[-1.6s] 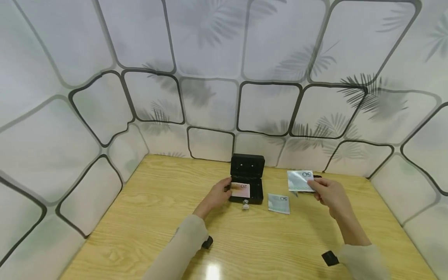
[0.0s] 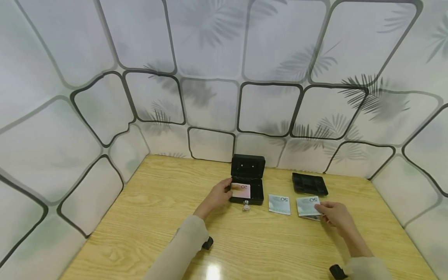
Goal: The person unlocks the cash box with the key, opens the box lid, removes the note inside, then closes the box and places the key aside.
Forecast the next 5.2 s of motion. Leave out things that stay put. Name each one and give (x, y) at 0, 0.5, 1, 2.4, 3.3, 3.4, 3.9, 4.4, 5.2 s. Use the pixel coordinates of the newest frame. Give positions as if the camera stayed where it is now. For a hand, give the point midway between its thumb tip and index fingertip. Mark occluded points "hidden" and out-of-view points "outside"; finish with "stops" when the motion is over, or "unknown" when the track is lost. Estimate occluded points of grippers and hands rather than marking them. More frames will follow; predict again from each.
right hand: (315, 208) (315, 207) (315, 210) (272, 185) (248, 189) (248, 189) (246, 191) (248, 187) (245, 189)

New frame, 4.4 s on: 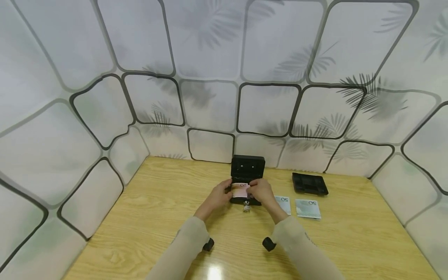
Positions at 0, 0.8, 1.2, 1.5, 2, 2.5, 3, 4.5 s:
pink-brown 20 banknote: (240, 191) (240, 187) (243, 183) (246, 178) (259, 174) (293, 176) (335, 186) hidden
right hand: (248, 187) (245, 190) (248, 186) (250, 181) (265, 174) (298, 178) (337, 189) unknown

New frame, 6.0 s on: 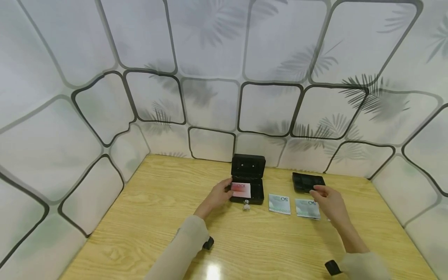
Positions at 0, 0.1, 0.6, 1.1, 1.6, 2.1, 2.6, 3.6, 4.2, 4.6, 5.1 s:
red 100 banknote: (241, 190) (241, 190) (241, 190) (241, 190) (241, 189) (241, 189) (241, 188) (239, 186) (243, 182) (248, 177) (266, 175)
right hand: (311, 189) (304, 187) (272, 186) (255, 188) (250, 192) (248, 194) (250, 188) (245, 190) (250, 187) (254, 182) (273, 181)

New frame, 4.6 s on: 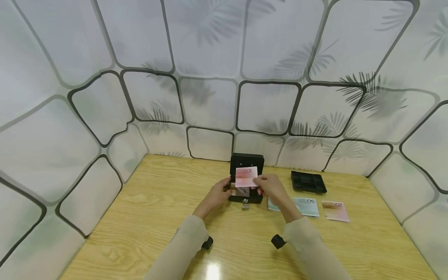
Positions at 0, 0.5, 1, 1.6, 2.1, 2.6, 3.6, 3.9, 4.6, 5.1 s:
red 100 banknote: (246, 177) (265, 174) (289, 188) (303, 211) (285, 226) (280, 227) (274, 225) stops
right hand: (253, 181) (272, 179) (298, 194) (308, 219) (291, 230) (287, 233) (292, 225) (288, 212) (261, 185) (251, 186)

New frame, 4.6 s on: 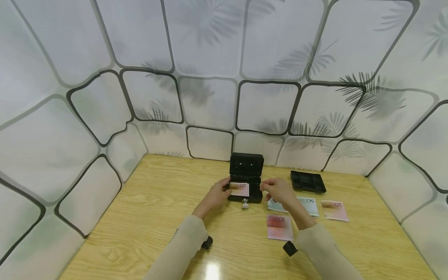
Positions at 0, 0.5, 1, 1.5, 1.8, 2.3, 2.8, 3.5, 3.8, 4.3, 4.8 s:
pink-brown 20 banknote: (239, 189) (239, 189) (239, 189) (238, 188) (238, 188) (237, 185) (237, 184) (245, 174) (254, 171) (285, 180) (318, 200)
right hand: (261, 185) (250, 186) (247, 188) (247, 186) (246, 186) (241, 189) (242, 188) (251, 177) (260, 175) (290, 182) (325, 204)

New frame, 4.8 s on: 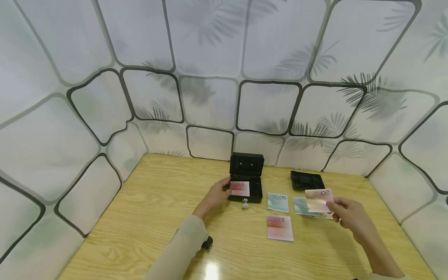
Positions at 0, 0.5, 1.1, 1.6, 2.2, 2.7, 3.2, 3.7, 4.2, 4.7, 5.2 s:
pink-brown 20 banknote: (319, 201) (314, 226) (311, 230) stops
right hand: (325, 205) (322, 229) (316, 233) (316, 232) (306, 208) (269, 188) (253, 188) (249, 190) (248, 186) (242, 188) (244, 188)

